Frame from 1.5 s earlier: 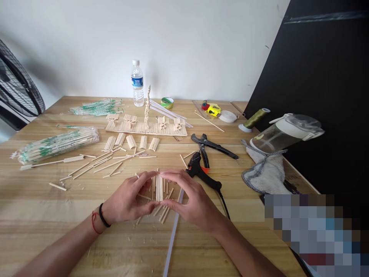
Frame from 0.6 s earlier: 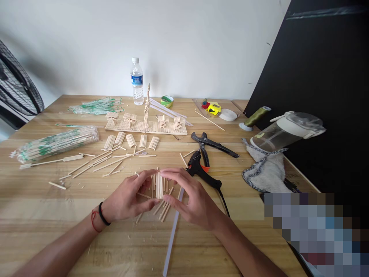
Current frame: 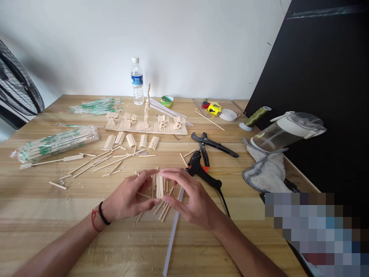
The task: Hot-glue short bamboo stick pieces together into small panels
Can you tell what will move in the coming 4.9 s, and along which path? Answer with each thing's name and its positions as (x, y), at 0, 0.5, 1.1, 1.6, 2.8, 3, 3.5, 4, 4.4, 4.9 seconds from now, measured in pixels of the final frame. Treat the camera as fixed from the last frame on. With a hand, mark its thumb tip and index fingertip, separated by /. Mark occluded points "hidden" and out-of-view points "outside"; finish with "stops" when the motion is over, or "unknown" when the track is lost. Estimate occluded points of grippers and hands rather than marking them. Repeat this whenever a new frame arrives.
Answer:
small bamboo stick panel: (160, 185) (160, 186) (160, 186) (160, 187) (161, 190) (161, 190) (161, 192) stops
left hand: (158, 199)/(159, 172) (158, 199)/(159, 173) (158, 198)/(159, 173) (158, 199)/(159, 175) (161, 202)/(160, 178) (161, 202)/(161, 179) (162, 205)/(161, 182) (162, 207)/(160, 186) stops
right hand: (163, 195)/(159, 176) (162, 196)/(158, 176) (162, 196)/(158, 177) (164, 194)/(159, 177) (165, 191)/(158, 180) (166, 191)/(158, 181) (165, 192)/(157, 184) stops

